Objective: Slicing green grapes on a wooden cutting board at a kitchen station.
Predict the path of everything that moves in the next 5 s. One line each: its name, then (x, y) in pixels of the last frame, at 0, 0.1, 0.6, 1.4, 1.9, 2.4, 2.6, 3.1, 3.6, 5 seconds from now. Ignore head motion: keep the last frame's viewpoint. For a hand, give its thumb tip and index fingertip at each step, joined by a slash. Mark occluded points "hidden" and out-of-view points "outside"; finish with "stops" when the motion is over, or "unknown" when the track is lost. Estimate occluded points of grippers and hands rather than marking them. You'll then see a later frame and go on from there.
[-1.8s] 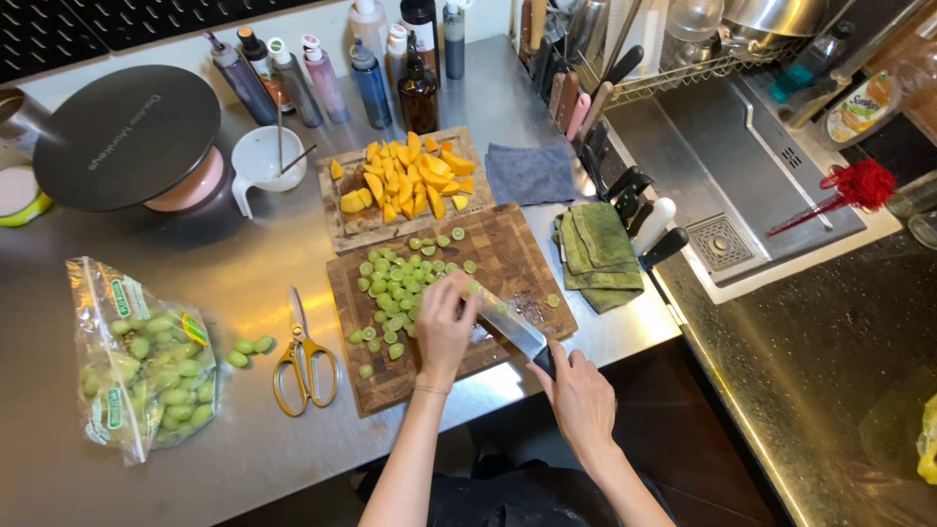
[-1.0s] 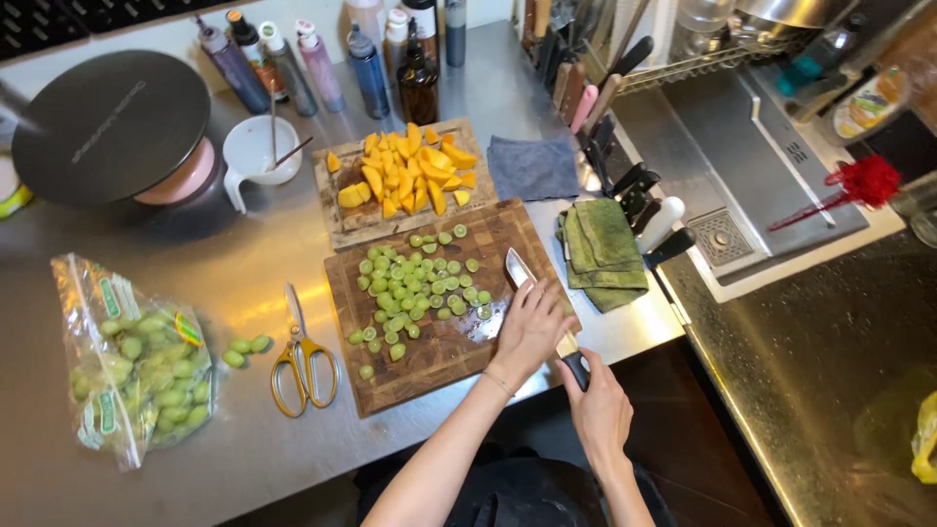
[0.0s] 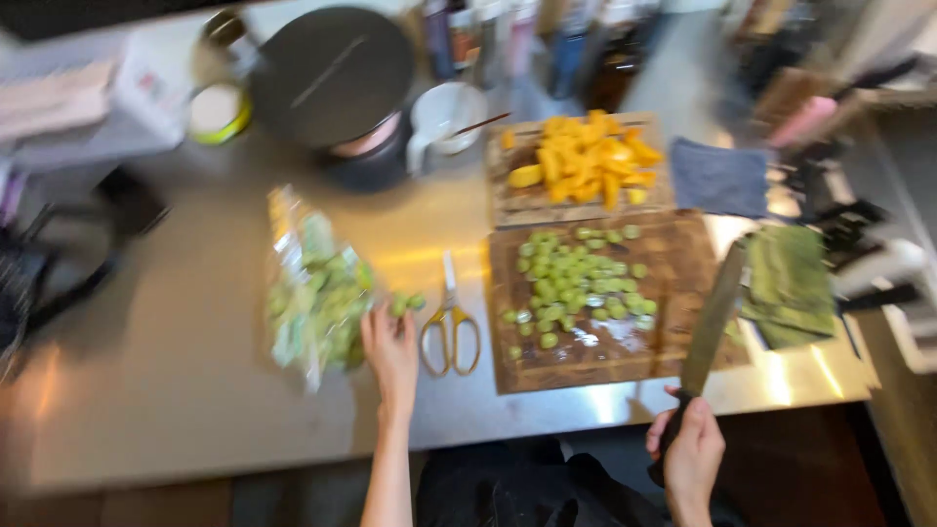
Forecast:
black-handled kitchen knife: (706, 344) (720, 363) (714, 370) (734, 373) (728, 367) (733, 365) (734, 366) (715, 363) (710, 378) (696, 391)
green grape: (395, 309) (479, 316) (713, 337) (400, 286) (558, 280) (718, 275) (705, 292) (732, 338) (721, 329) (704, 331)
green grape: (401, 300) (401, 300) (401, 300) (401, 300) (405, 295) (587, 282) (679, 276) stops
left hand: (414, 321)/(404, 304) (488, 329)/(483, 306) (688, 346)/(698, 330) (401, 297)/(391, 275) (403, 306)/(402, 287) (683, 279)/(694, 260) (676, 295)/(688, 275) (698, 343)/(701, 323) (691, 341)/(705, 323) (668, 339)/(681, 322)
right hand: (703, 405)/(670, 392) (712, 420)/(677, 408) (717, 428)/(710, 430) (745, 427)/(713, 428) (736, 420)/(704, 420) (742, 422)/(711, 422) (747, 421)/(717, 423) (730, 423)/(719, 425) (720, 437)/(716, 444) (705, 455)/(705, 471)

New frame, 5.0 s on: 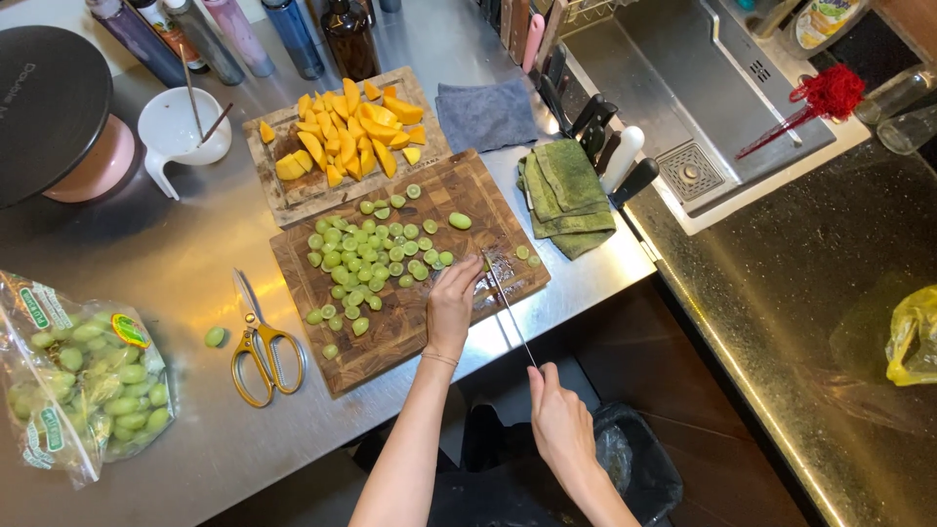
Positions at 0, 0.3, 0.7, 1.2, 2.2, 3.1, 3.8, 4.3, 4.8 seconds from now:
black-handled kitchen knife: (512, 319) (511, 321) (517, 324) (502, 313) (565, 331) (522, 285) (501, 270) (515, 308) (510, 308)
green grape: (460, 221) (460, 221) (460, 221) (460, 221) (460, 221) (491, 249) (487, 253) (478, 252) (477, 252)
right hand: (530, 374)/(541, 387) (528, 374)/(540, 389) (537, 380)/(548, 391) (527, 368)/(539, 380) (580, 384)/(603, 366) (542, 333)/(546, 340) (515, 309)/(523, 322) (540, 361)/(548, 374) (529, 356)/(542, 371)

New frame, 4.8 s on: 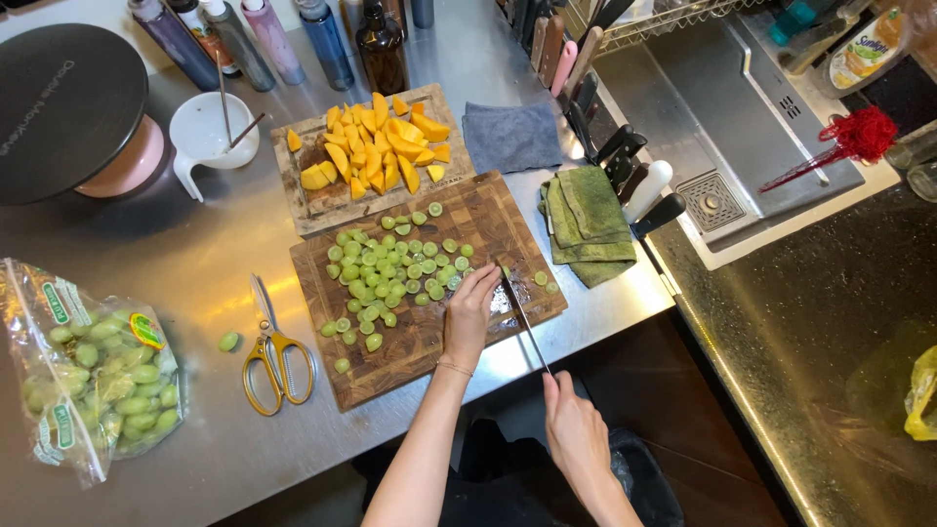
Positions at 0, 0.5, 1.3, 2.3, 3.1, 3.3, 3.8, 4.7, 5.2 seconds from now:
black-handled kitchen knife: (529, 329) (532, 333) (532, 339) (611, 353) (555, 319) (555, 319) (539, 322) (539, 340) (527, 321)
green grape: (228, 341) (228, 341) (228, 341) (228, 341) (511, 290) (524, 286) (521, 281) (510, 274) (511, 278)
left hand: (496, 288)/(499, 269) (492, 287)/(496, 271) (471, 262)/(473, 247) (494, 275)/(496, 262) (510, 303)/(514, 282) (523, 302)/(530, 282) (516, 297)/(521, 279) (508, 292)/(512, 274) (504, 296)/(510, 276)
right hand: (546, 381)/(558, 397) (555, 389)/(563, 397) (549, 387)/(573, 375) (614, 398)/(634, 390) (571, 373)/(564, 377) (567, 371)/(570, 378) (550, 374)/(562, 388) (556, 397)/(564, 405) (540, 380)/(555, 396)

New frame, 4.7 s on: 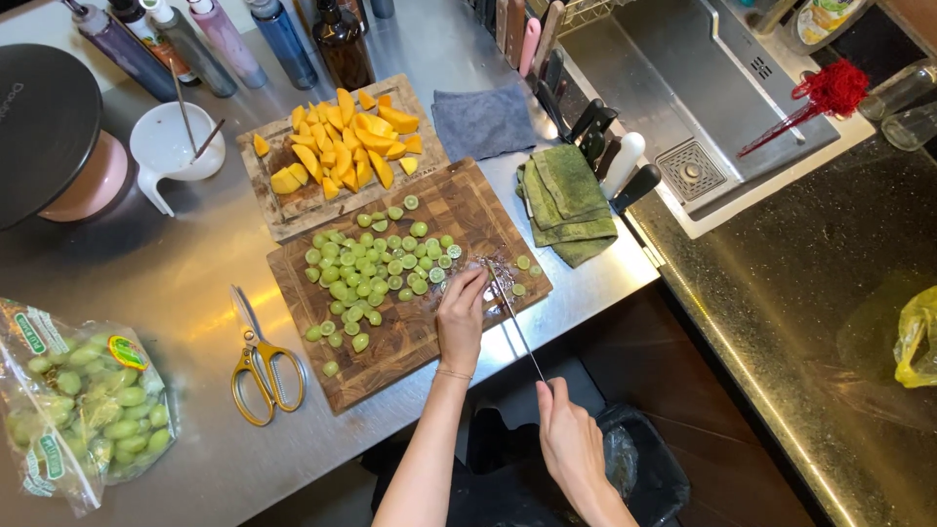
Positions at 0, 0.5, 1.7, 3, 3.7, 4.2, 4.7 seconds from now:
black-handled kitchen knife: (521, 334) (507, 316) (639, 355) outside outside (750, 493) (509, 360)
pile of grape slices: (370, 271) (370, 271) (370, 271) (370, 271) (370, 271) (370, 271) (402, 267)
small bunch of grape end scraps: (529, 266) (529, 266) (537, 281) (655, 489) hidden hidden hidden
left hand: (486, 289)/(488, 270) (482, 293)/(486, 273) (539, 300)/(544, 271) (658, 501)/(667, 491) outside (575, 461)/(567, 441) (352, 311)/(334, 290)
right hand: (541, 389)/(551, 396) (525, 374)/(542, 388) (640, 415)/(671, 401) outside outside outside (526, 413)/(527, 408)

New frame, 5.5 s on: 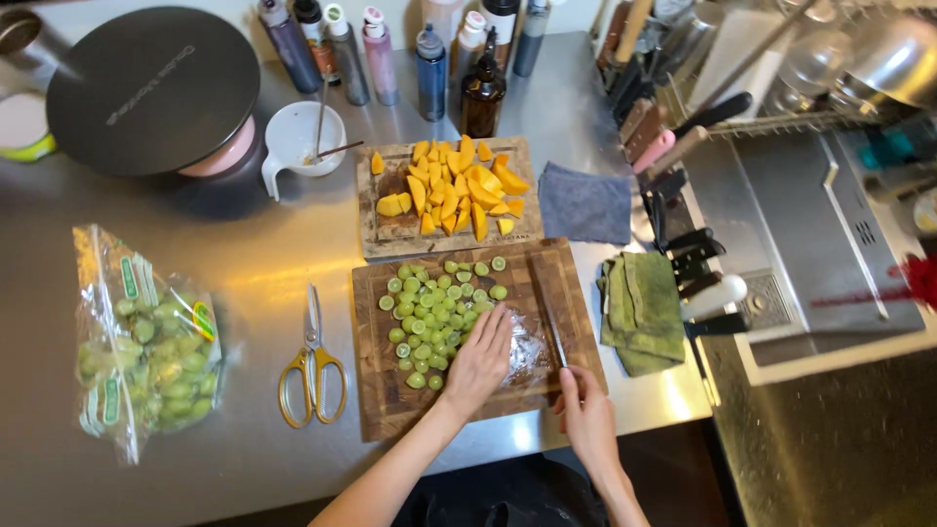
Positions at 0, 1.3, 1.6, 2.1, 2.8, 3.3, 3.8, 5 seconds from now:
black-handled kitchen knife: (556, 334) (556, 306) (532, 314) stops
clear plastic bag of grapes: (146, 348) (171, 323) (189, 317) (182, 321) (185, 324) (166, 321) (172, 325) (187, 319)
left hand: (497, 343)/(512, 319) (129, 343)/(88, 337) (127, 332)/(111, 333) (120, 334)/(110, 332) (117, 331)/(111, 330) (110, 333)/(99, 328) (116, 332)/(108, 325) (168, 307)/(172, 301)
right hand: (566, 375)/(563, 373) (551, 350)/(583, 353) (259, 356)/(248, 340) (155, 305)/(154, 302) (181, 314)/(164, 294) (152, 306)/(138, 302) (153, 303)/(153, 303) (208, 321)/(220, 307)

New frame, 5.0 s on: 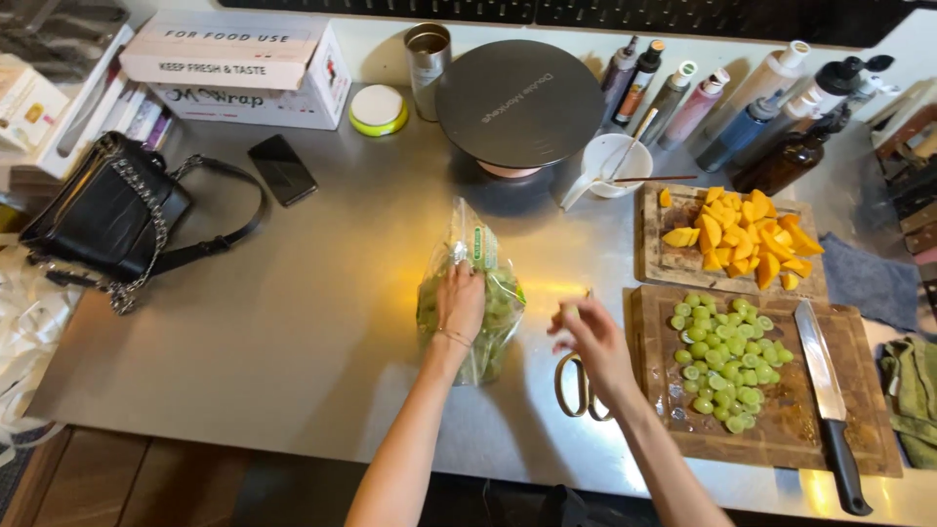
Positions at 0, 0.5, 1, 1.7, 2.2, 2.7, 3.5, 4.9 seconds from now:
black-handled kitchen knife: (826, 389) (826, 389) (826, 389) (875, 416) (921, 487) (871, 459) (880, 483) (869, 494)
green grape: hidden (605, 404) (624, 408) (761, 414) (859, 418) (848, 415) (828, 410) (821, 413)
left hand: (476, 287)/(476, 283) (499, 299)/(507, 286) (489, 299)/(499, 286) (585, 329)/(586, 311) (852, 429)/(863, 412) (839, 426)/(854, 409) (821, 423)/(830, 407) (812, 420)/(822, 410)
right hand: (568, 311)/(564, 301) (597, 410)/(596, 392) (617, 408)/(618, 396) (863, 469)/(866, 476) outside (873, 521)/outside outside outside

